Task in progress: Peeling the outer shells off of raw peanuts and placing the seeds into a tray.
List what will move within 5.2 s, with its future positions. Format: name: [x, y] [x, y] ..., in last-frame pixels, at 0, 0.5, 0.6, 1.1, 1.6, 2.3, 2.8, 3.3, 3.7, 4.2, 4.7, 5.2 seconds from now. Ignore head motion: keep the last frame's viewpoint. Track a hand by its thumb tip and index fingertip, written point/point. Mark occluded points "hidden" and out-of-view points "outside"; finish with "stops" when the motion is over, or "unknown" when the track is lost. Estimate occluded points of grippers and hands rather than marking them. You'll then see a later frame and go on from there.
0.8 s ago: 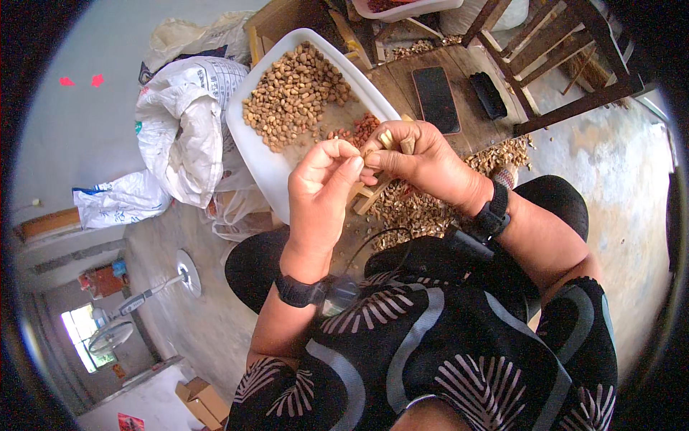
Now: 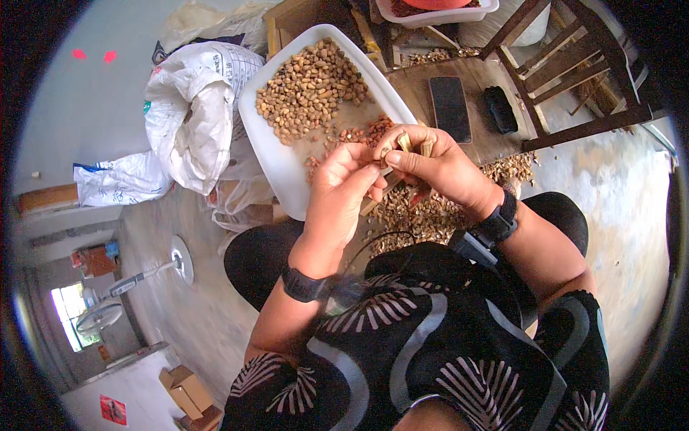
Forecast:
bamboo peanut-cracking tongs with red tie: [417, 170] [419, 175] [419, 175] [419, 179] [422, 176] [412, 180] [402, 168] [380, 158] [392, 162] [385, 169] hidden hidden
peanut pod: [383, 159] [382, 159] [386, 158] [379, 156] [387, 142] hidden hidden hidden hidden hidden hidden hidden
peanut pod: hidden hidden hidden hidden hidden hidden hidden [365, 149] [383, 156] [382, 162] [382, 173] hidden
left hand: [374, 166]/[377, 156] [367, 164]/[380, 148] [373, 165]/[384, 153] [370, 157]/[375, 159] [347, 148]/[365, 153] [326, 125]/[327, 122] [334, 116]/[334, 118] [354, 147]/[361, 142] [372, 159]/[375, 152] [369, 161]/[373, 150] [373, 163]/[378, 162] [367, 173]/[371, 166]
right hand: [388, 156]/[378, 157] [390, 145]/[379, 143] [393, 141]/[381, 141] [386, 159]/[376, 149] [393, 145]/[383, 143] [400, 198]/[397, 192] [385, 186]/[392, 183] [384, 168]/[379, 163] [384, 178]/[381, 167] [382, 181]/[373, 162] [379, 188]/[379, 177] [374, 198]/[373, 184]

